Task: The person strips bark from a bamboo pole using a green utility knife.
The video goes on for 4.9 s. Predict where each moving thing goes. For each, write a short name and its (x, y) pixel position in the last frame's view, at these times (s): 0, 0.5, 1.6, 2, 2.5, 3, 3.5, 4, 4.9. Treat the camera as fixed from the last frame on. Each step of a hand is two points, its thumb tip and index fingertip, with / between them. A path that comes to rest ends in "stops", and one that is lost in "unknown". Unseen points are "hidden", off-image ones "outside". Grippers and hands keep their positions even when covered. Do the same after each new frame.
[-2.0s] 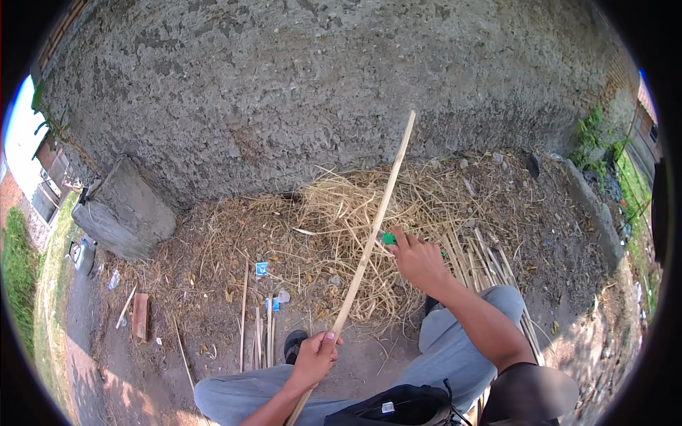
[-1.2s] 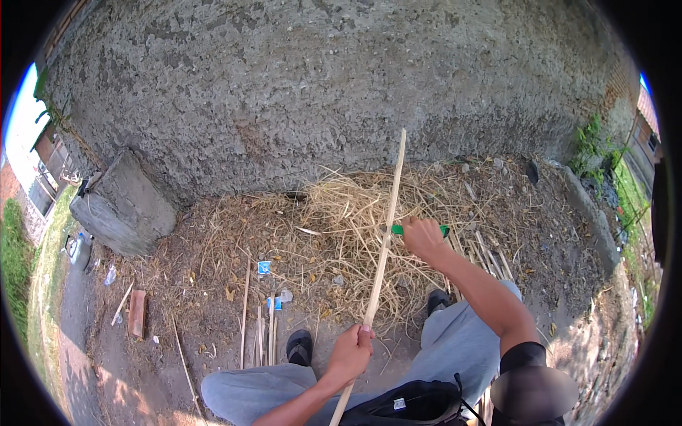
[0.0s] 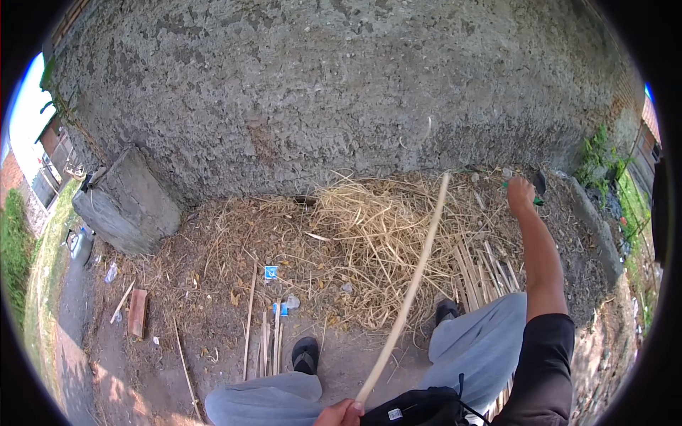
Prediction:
long bamboo strip: (413, 288) (356, 273) (391, 291) (399, 288) (409, 282) (405, 285) (408, 292) (406, 299) (386, 287)
green utility knife: (520, 192) (502, 224) (429, 269) (427, 278) (433, 283) (432, 281) (445, 264) (449, 264) (423, 275)
left hand: (358, 401)/(355, 414) (307, 386)/(310, 400) (362, 341)/(346, 327) (397, 278)/(392, 281) (390, 348)/(383, 340) (389, 353)/(386, 347) (395, 332)/(389, 318) (379, 350)/(368, 341) (378, 344)/(368, 333)
right hand: (513, 191)/(515, 188) (478, 218)/(494, 227) (407, 265)/(408, 262) (407, 276)/(408, 273) (412, 281)/(409, 276) (417, 274)/(407, 269) (429, 259)/(423, 248) (427, 253)/(432, 254) (419, 278)/(417, 264)

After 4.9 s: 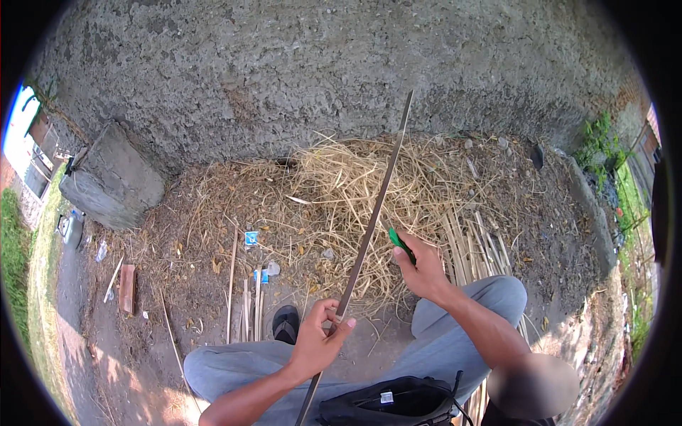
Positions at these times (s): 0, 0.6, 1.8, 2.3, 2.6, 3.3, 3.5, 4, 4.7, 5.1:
long bamboo strip: (360, 258) (363, 248) (375, 242) (385, 255) (373, 263) (355, 240) (359, 242) (356, 255) (323, 258) (354, 247)
green utility knife: (403, 246) (409, 243) (406, 245) (438, 209) (474, 196) (382, 283) (384, 283) (389, 267) (392, 271) (375, 289)
left hand: (349, 321)/(340, 308) (342, 315)/(348, 308) (335, 340)/(336, 336) (317, 387)/(318, 377) (303, 398)/(305, 393) (319, 355)/(332, 350) (320, 356)/(334, 351) (309, 369)/(322, 369) (285, 384)/(292, 378) (314, 367)/(320, 364)
right hand: (398, 249)/(396, 234) (397, 245)/(395, 237) (398, 247)/(401, 240) (430, 206)/(432, 201) (474, 180)/(469, 188) (374, 288)/(377, 280) (375, 289)/(376, 277) (381, 264)/(384, 256) (380, 270)/(384, 270) (366, 295)/(367, 284)

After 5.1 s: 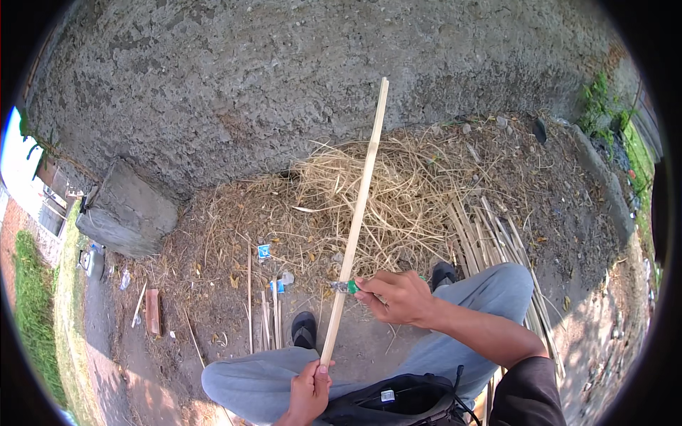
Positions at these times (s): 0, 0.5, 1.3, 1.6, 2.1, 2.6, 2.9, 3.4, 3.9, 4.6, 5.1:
long bamboo strip: (351, 251) (371, 264) (334, 249) (368, 254) (336, 268) (344, 249) (361, 259) (350, 268) (344, 263) (344, 254) (338, 252)
green utility knife: (369, 290) (407, 230) (355, 294) (405, 217) (419, 221) (360, 296) (394, 237) (381, 263) (370, 279) (363, 303) (365, 309)
left hand: (321, 367)/(327, 365) (320, 389)/(326, 391) (308, 358)/(315, 354) (318, 376)/(324, 377) (296, 386)/(305, 389) (311, 362)/(321, 376) (316, 378)/(322, 392) (313, 362)/(326, 376) (322, 327)/(336, 339) (330, 328)/(336, 336) (330, 328)/(339, 334)
right hand: (360, 297)/(360, 285) (397, 232)/(400, 228) (347, 297)/(352, 290) (390, 224)/(394, 221) (409, 217)/(409, 226) (354, 301)/(358, 293) (385, 240)/(389, 235) (381, 243)/(369, 238) (363, 283)/(360, 271) (354, 310)/(347, 295) (354, 321)/(346, 305)

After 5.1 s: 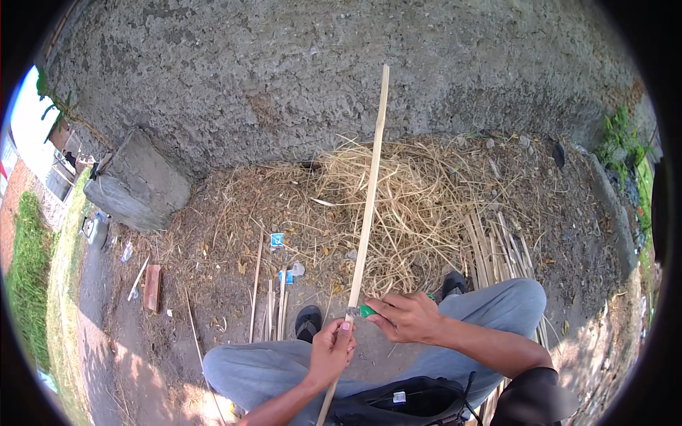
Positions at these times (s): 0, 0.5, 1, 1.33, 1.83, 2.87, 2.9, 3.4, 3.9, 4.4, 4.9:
long bamboo strip: (363, 247) (370, 248) (397, 257) (379, 247) (382, 244) (382, 279) (381, 279) (386, 291) (368, 264) (374, 245) (390, 264)
green utility knife: (386, 308) (397, 278) (439, 230) (393, 297) (400, 295) (435, 221) (431, 222) (468, 190) (391, 282) (390, 297) (443, 215)
left hand: (347, 324)/(355, 331) (352, 330)/(356, 339) (342, 354)/(347, 360) (342, 333)/(350, 336) (345, 342)/(348, 322) (320, 389)/(324, 368) (319, 391)/(323, 370) (307, 416)/(309, 396) (316, 380)/(317, 371) (342, 351)/(343, 352) (325, 386)/(325, 380)
right hand: (373, 320)/(367, 302) (384, 282)/(385, 268) (433, 229)/(431, 220) (381, 302)/(381, 286) (385, 305)/(384, 289) (423, 223)/(425, 217) (423, 223)/(424, 217) (458, 194)/(458, 194) (386, 281)/(383, 266) (376, 307)/(377, 291) (435, 215)/(437, 210)

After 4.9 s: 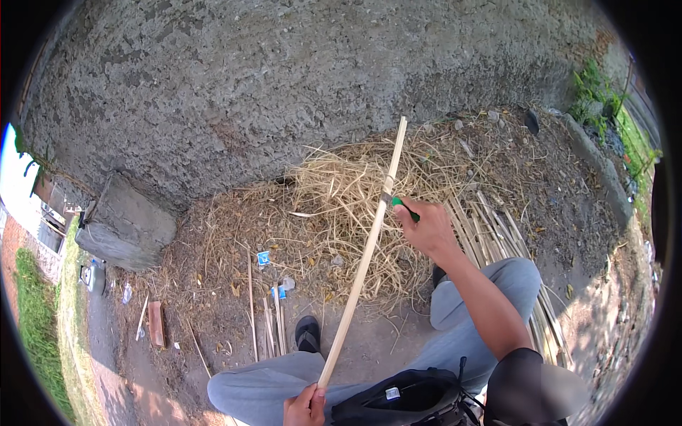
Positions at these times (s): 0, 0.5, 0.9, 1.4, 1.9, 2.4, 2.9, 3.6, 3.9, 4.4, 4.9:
long bamboo strip: (363, 266) (359, 279) (358, 289) (359, 286) (325, 285) (334, 293) (345, 300) (343, 320) (336, 310) (339, 313) (344, 310)
green utility knife: (406, 209) (419, 194) (424, 208) (409, 201) (416, 231) (367, 267) (370, 277) (421, 212) (381, 263) (373, 280) (370, 285)
left hand: (321, 392)/(322, 386) (298, 407)/(297, 399) (276, 413)/(274, 411) (352, 326)/(336, 304) (319, 315)/(331, 313) (325, 318)/(343, 330) (338, 329)/(348, 343) (334, 340)/(347, 353) (324, 322)/(340, 327) (332, 321)/(343, 330) (338, 323)/(344, 340)
right hand: (397, 211)/(399, 205) (414, 189)/(410, 185) (425, 184)/(410, 192) (401, 195)/(393, 198) (411, 232)/(413, 220) (358, 265)/(354, 253) (361, 281)/(359, 269) (408, 214)/(410, 210) (370, 264)/(370, 255) (365, 284)/(361, 274) (362, 288)/(357, 277)

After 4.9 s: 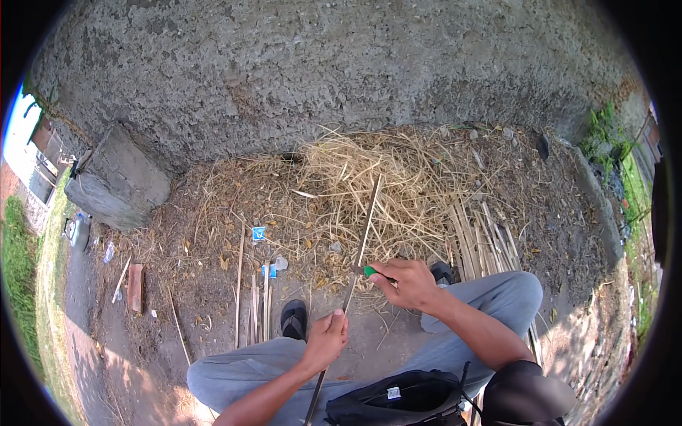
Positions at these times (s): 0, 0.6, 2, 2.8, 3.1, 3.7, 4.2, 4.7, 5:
green utility knife: (383, 276) (388, 273) (383, 280) (382, 280) (380, 283) (400, 247) (407, 241) (407, 249) (428, 232)
left hand: (340, 311)/(344, 330) (338, 319)/(343, 342) (335, 315)/(343, 334) (331, 310)/(345, 336) (341, 319)/(343, 339) (344, 339)/(340, 355) (329, 317)/(342, 321) (340, 318)/(350, 319) (340, 320)/(347, 315)
right hand: (374, 278)/(370, 265) (378, 275)/(377, 264) (376, 284)/(375, 270) (374, 287)/(373, 275) (373, 290)/(371, 279) (398, 247)/(401, 242) (404, 238)/(411, 239) (396, 252)/(401, 243) (418, 235)/(425, 226)

